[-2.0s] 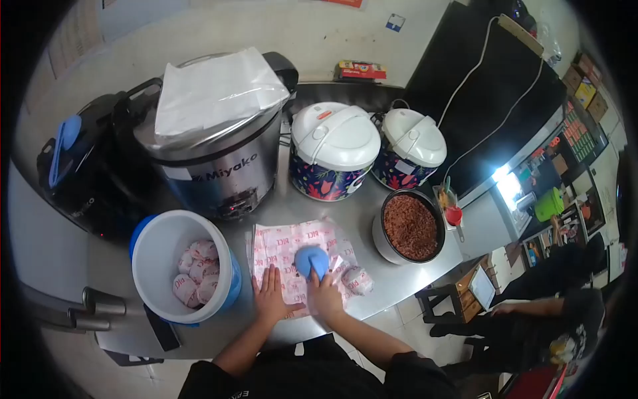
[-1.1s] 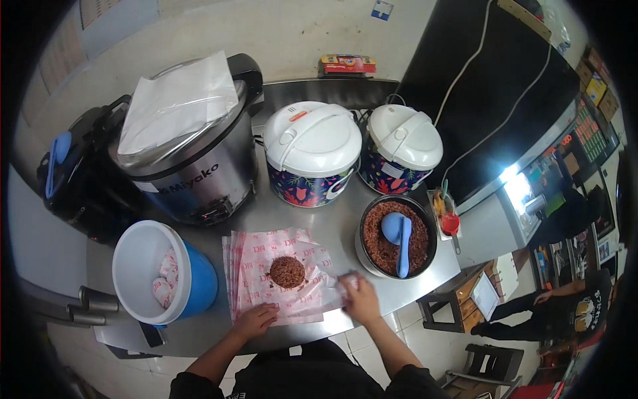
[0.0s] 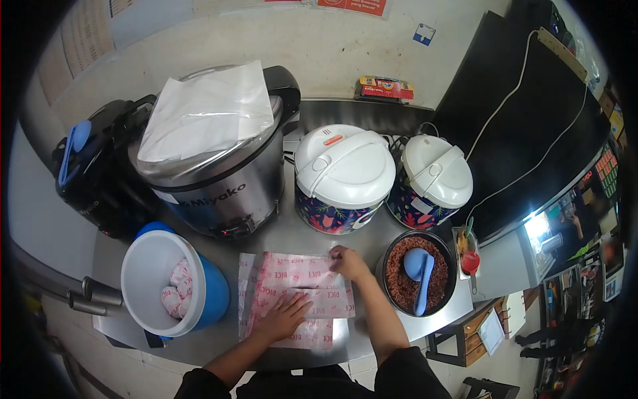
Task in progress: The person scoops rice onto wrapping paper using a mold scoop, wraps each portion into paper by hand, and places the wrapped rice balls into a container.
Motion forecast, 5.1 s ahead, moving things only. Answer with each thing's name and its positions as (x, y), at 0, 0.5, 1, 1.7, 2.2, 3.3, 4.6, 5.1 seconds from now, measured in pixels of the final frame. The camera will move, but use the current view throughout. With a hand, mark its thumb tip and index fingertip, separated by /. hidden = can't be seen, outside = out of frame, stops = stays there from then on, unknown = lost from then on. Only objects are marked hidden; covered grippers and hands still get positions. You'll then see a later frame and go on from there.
blue rice mold scoop: (421, 268) (421, 268) (421, 268) (421, 268) (421, 268) (421, 268) (407, 271) (416, 282)
pink printed wrapper with rice portion: (305, 289) (310, 289) (308, 306) (308, 301) (308, 308) (326, 327) (333, 342) (333, 342)
left hand: (303, 317)/(310, 305) (307, 291)/(302, 270) (281, 314)/(287, 308) (293, 294)/(294, 285) (290, 314)/(294, 306) (305, 319)/(309, 301) (384, 291)/(371, 270) (378, 286)/(369, 265)
right hand: (334, 268)/(333, 255) (327, 278)/(323, 274) (330, 323)/(326, 315) (328, 298)/(331, 290) (323, 314)/(324, 310) (326, 321)/(334, 315) (429, 279)/(414, 262) (437, 283)/(417, 278)

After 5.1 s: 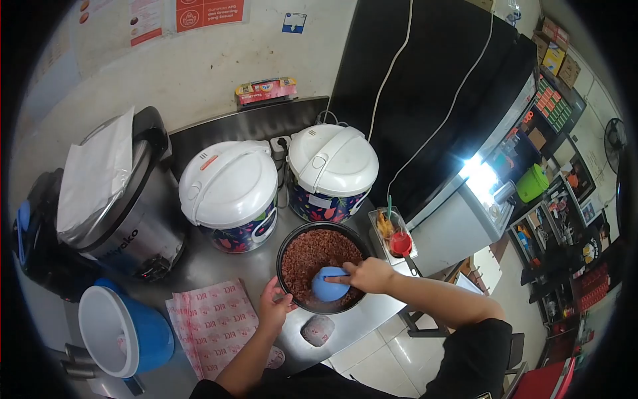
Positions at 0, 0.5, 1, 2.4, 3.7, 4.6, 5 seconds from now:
blue rice mold scoop: (331, 283) (333, 277) (324, 286) (341, 265) (223, 320) (324, 256) (324, 256)
pink printed wrapper with rice portion: (276, 357) (276, 357) (276, 357) (276, 357) (276, 357) (261, 345) (280, 302)
metal pot of red rice: (323, 267) (334, 279) (332, 281) (330, 272) stops
left hand: (291, 296)/(278, 276) (295, 300)/(285, 285) (298, 308)/(288, 291) (293, 297)/(285, 281) (220, 371)/(186, 339) (216, 378)/(212, 369) (214, 370)/(210, 367)
right hand: (353, 280)/(327, 280) (347, 288)/(343, 266) (339, 300)/(329, 275) (350, 285)/(344, 278) (217, 348)/(207, 329) (254, 357)/(249, 337) (248, 358)/(249, 347)

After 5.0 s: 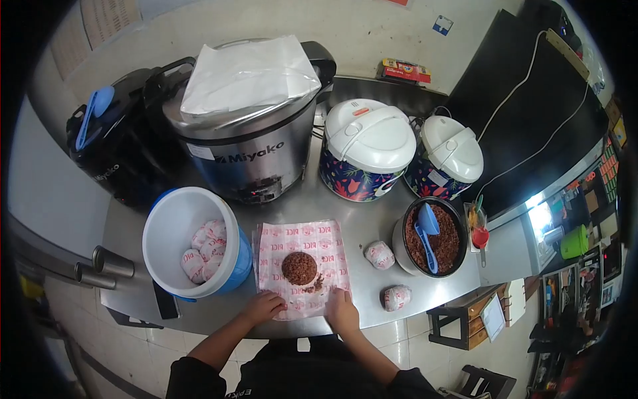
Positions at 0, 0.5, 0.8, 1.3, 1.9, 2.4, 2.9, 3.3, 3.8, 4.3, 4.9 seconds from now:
pink printed wrapper with rice portion: (301, 268) (302, 267) (302, 267) (303, 276) (305, 271) (307, 275) (310, 289) (301, 288) (301, 285) (303, 287) (319, 281)
left hand: (286, 309)/(282, 305) (285, 305)/(282, 301) (283, 306)/(284, 300) (270, 282)/(266, 277) (294, 280)/(297, 265) (289, 270)/(289, 263) (296, 290)/(301, 280) (276, 300)/(280, 293) (280, 290)/(277, 283) (285, 292)/(288, 284) (317, 294)/(315, 288)
right hand: (328, 303)/(333, 292) (317, 313)/(318, 300) (334, 305)/(328, 294) (330, 283)/(337, 283) (314, 260)/(307, 243) (328, 270)/(320, 263) (327, 296)/(323, 288) (327, 301)/(322, 294) (326, 293)/(323, 284) (319, 284)/(319, 280) (333, 268)/(326, 272)

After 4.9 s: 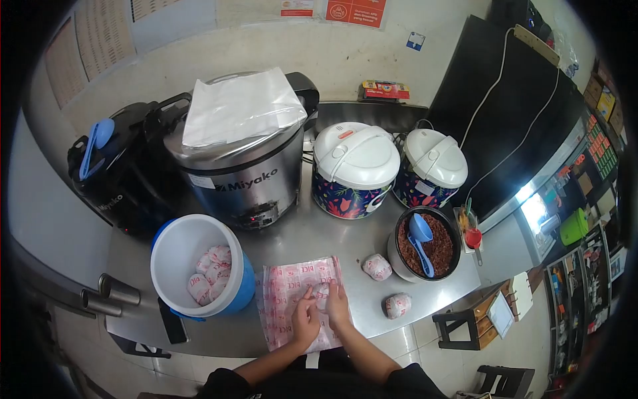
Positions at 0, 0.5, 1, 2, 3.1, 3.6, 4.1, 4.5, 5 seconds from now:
blue rice mold scoop: (420, 234) (420, 234) (420, 234) (427, 231) (423, 268) (421, 260) (423, 255) (435, 245) (440, 239)
pink printed wrapper with rice portion: (321, 295) (324, 309) (331, 313) (349, 314) stops
metal pot of red rice: (425, 244) (425, 244) (425, 244) (425, 244) (430, 248) (438, 247) (443, 247) (431, 248) (431, 248)
left hand: (320, 308)/(317, 302) (309, 299)/(318, 297) (317, 301)/(319, 298) (387, 282)/(385, 270) (398, 246)/(398, 252) (410, 246)/(411, 252) (418, 243)/(417, 251) (399, 242)/(398, 244) (320, 306)/(315, 296)
right hand: (332, 282)/(326, 287) (327, 292)/(328, 295) (335, 296)/(341, 300) (431, 253)/(436, 244) (438, 277)/(436, 260) (436, 273)/(438, 255) (440, 262)/(433, 259) (452, 259)/(445, 254) (449, 262)/(443, 250)

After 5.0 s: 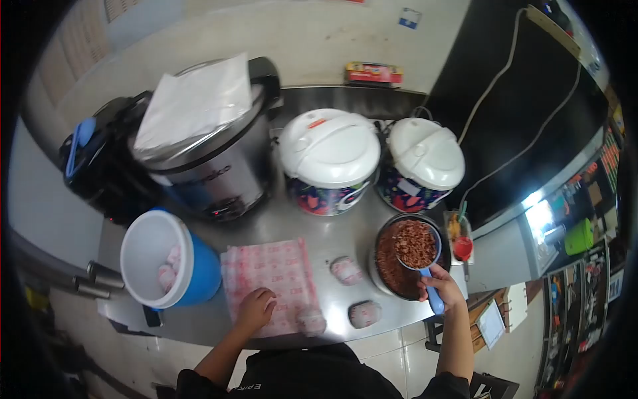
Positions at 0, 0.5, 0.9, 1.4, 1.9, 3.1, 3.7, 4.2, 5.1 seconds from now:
blue rice mold scoop: (419, 250) (274, 292) (271, 280) (349, 251) (408, 246) stops
pink printed wrapper with rice portion: (311, 321) (311, 321) (311, 321) (311, 321) (313, 306) (350, 293) stops
pink printed wrapper with rice portion: (272, 283) (272, 283) (272, 283) (272, 283) (266, 283) (268, 291) (267, 291) (270, 291) (266, 307)
left hand: (278, 307)/(275, 296) (259, 327)/(235, 289) unknown
right hand: (421, 282)/(417, 266) (278, 315)/(272, 292) (261, 304)/(259, 283) (340, 292)/(341, 260) (302, 314)/(301, 294) (294, 291)/(297, 281) (273, 273)/(271, 256) (281, 268)/(278, 257) (291, 317)/(285, 311)

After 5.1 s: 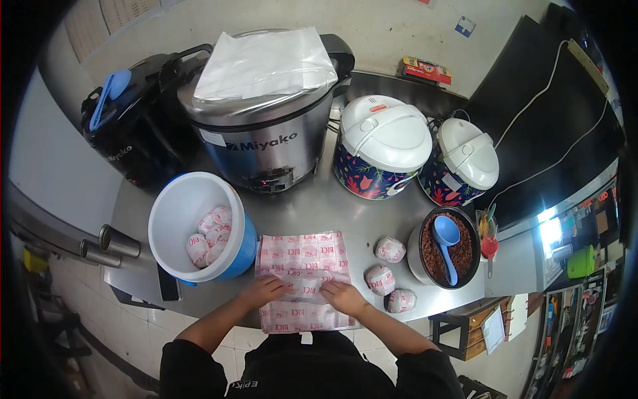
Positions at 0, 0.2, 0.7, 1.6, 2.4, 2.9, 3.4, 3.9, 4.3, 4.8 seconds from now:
blue rice mold scoop: (446, 236) (446, 236) (446, 236) (446, 236) (446, 236) (446, 236) (449, 231) (464, 209) (453, 230) (452, 251)
pink printed wrapper with rice portion: (303, 286) (303, 287) (303, 280) (312, 286) (336, 301) (367, 292) (372, 298) (372, 298) (372, 298) hidden
stack of pink printed wrapping papers: (304, 281) (304, 281) (304, 281) (304, 281) (304, 281) (326, 265) (316, 254) stops
left hand: (278, 295)/(285, 288) (277, 300)/(283, 292) (285, 278)/(282, 264) (308, 298)/(306, 293) (321, 305)/(320, 283) (319, 289)/(322, 262) (410, 252)/(409, 238) (426, 236)/(425, 223) stops
right hand: (329, 298)/(323, 292) (328, 299)/(325, 292) (322, 284)/(326, 274) (320, 275)/(318, 272) (335, 292)/(343, 287) (356, 283)/(375, 281) (448, 262)/(453, 251) (473, 230)/(468, 206) (463, 251)/(454, 229) (467, 266)/(451, 245)

